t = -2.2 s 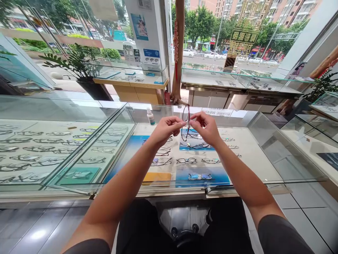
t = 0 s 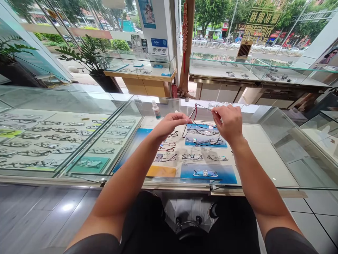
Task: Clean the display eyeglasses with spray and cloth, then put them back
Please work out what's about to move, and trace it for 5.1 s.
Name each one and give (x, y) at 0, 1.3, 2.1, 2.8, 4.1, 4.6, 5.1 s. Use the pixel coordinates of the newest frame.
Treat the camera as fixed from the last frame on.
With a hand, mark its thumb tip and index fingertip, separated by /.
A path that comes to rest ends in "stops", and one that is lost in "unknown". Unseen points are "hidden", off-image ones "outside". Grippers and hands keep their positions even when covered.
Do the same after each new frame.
red thin-framed eyeglasses: (192, 119) (179, 112) (199, 114) (208, 115) (205, 120) (205, 120) (215, 110)
left hand: (190, 121)/(188, 124) (181, 107)/(179, 109) (196, 122)/(195, 123) (191, 120)/(189, 112) (188, 128)/(196, 126) (189, 128)/(194, 126) (172, 108)/(164, 101)
right hand: (214, 111)/(211, 115) (199, 122)/(203, 125) (189, 127)/(189, 123) (204, 117)/(198, 115) (209, 114)/(200, 114) (209, 114)/(198, 115) (215, 109)/(206, 109)

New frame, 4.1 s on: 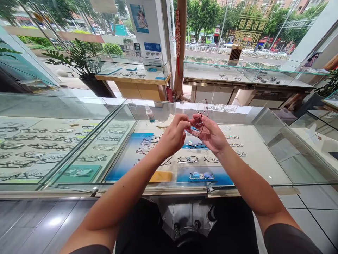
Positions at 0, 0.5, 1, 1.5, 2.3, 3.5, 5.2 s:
red thin-framed eyeglasses: (199, 123) (199, 123) (208, 113) (207, 110) (203, 113) (194, 116) (206, 110)
small spray bottle: (149, 114) (149, 114) (150, 114) (150, 115) (157, 111) (175, 124) (128, 113)
left hand: (182, 132)/(190, 130) (184, 132)/(188, 130) (166, 112)/(157, 106) (154, 115)/(147, 110) (146, 85)/(158, 117) (182, 115)/(176, 134) (136, 115)/(120, 107)
right hand: (202, 117)/(193, 117) (201, 117)/(192, 119) (207, 112)/(199, 113) (203, 114)/(197, 115) (199, 116)/(193, 119) (195, 120)/(188, 125) (207, 111)/(201, 114)

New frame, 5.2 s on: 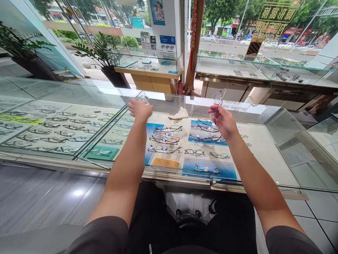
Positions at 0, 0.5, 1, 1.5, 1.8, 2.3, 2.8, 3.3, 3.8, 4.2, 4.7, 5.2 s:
red thin-framed eyeglasses: (217, 104) (218, 104) (218, 105) (217, 105) (216, 106) (218, 105) (217, 105) (217, 106) (216, 107) (215, 108) (214, 106) (210, 107)
beige cleaning cloth: (179, 114) (181, 112) (138, 124) hidden hidden hidden (134, 132) (135, 131) (133, 134) (121, 135) (174, 105) (192, 107)
bunch of dark-framed eyeglasses: (165, 140) (165, 140) (165, 140) (165, 140) (170, 138) (177, 122) (169, 117) stops
left hand: (150, 105)/(137, 97) (179, 111)/(177, 117) (153, 133)/(147, 126) (168, 149)/(166, 138) (169, 144)/(166, 138) (176, 129)/(172, 126) (140, 117)/(150, 114) (134, 125)/(141, 122) (140, 132)/(137, 130) (133, 125)/(123, 127) (167, 102)/(170, 99) (186, 100)/(191, 99)
right hand: (218, 105)/(211, 108) (219, 104)/(212, 108) (219, 104)/(212, 108) (217, 105)/(210, 109) (216, 105)/(209, 110) (218, 104)/(211, 108) (217, 105)/(210, 109) (216, 106)/(210, 109) (215, 107)/(209, 110) (214, 107)/(208, 110) (213, 108)/(205, 111) (210, 110)/(202, 115)

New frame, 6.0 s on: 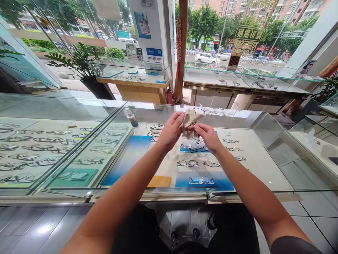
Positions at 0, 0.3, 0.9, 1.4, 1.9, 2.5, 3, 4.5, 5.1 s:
red thin-framed eyeglasses: (193, 123) (190, 123) (189, 126) (188, 126) (189, 125) (189, 124) (190, 132) stops
beige cleaning cloth: (189, 122) (187, 122) (187, 127) (187, 130) (187, 126) (177, 130) (180, 133) (183, 135) (185, 134)
left hand: (186, 114)/(186, 117) (190, 120)/(182, 118) (194, 124)/(197, 121) (192, 121)/(190, 122) (194, 127)/(195, 120) (180, 111)/(178, 120) (186, 117)/(184, 128) (188, 122)/(187, 130) (191, 126)/(191, 129)
right hand: (193, 125)/(188, 130) (191, 127)/(185, 134) (191, 129)/(187, 135) (187, 133)/(190, 138) (191, 128)/(187, 133) (194, 127)/(193, 128) (188, 135)/(187, 134) (189, 138)/(189, 136) (188, 132)/(193, 134)

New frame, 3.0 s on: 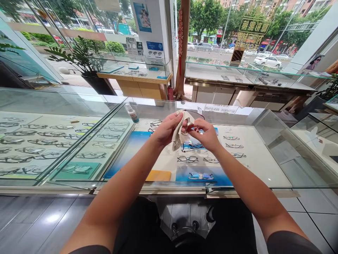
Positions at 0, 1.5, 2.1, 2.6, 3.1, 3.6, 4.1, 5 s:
red thin-framed eyeglasses: (190, 128) (189, 130) (191, 130) (195, 129) (201, 130) (201, 131) (202, 133) (206, 135)
beige cleaning cloth: (180, 129) (182, 130) (184, 129) (190, 131) (198, 136) (198, 136) (203, 145) (204, 151)
left hand: (185, 113)/(183, 124) (187, 118)/(187, 126) (191, 122)/(191, 125) (198, 132)/(197, 133) (203, 141)/(200, 143) (204, 141)/(202, 142) (203, 150)/(200, 151) (204, 155)/(198, 157)
right hand: (188, 131)/(187, 130) (189, 134)/(188, 132) (188, 128)/(192, 130) (194, 132)/(195, 133) (194, 134)/(194, 130) (190, 133)/(195, 132) (192, 137)/(196, 136) (196, 138)/(197, 135)

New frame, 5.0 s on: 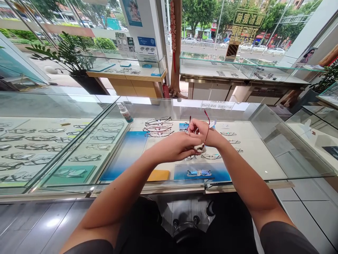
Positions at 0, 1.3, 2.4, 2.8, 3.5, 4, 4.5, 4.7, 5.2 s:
red thin-framed eyeglasses: (202, 133) (192, 126) (178, 117) (184, 118) (194, 118) stops
beige cleaning cloth: (200, 148) (188, 131) (176, 120) (181, 120) (183, 124) (189, 128) (190, 130) (189, 131) (187, 132)
left hand: (200, 152)/(194, 155) (195, 131)/(193, 131) (183, 110)/(182, 109) (190, 119)/(189, 114) (183, 112)/(185, 114) (189, 116)/(192, 120) (192, 119)/(195, 126) (193, 120)/(193, 129) (196, 123)/(193, 127)
right hand: (192, 136)/(194, 132) (186, 131)/(194, 125) (183, 126)/(183, 127) (184, 125)/(186, 127) (194, 117)/(196, 119) (194, 116)/(196, 118) (195, 115)/(195, 117) (195, 115)/(194, 117) (193, 116)/(192, 120)

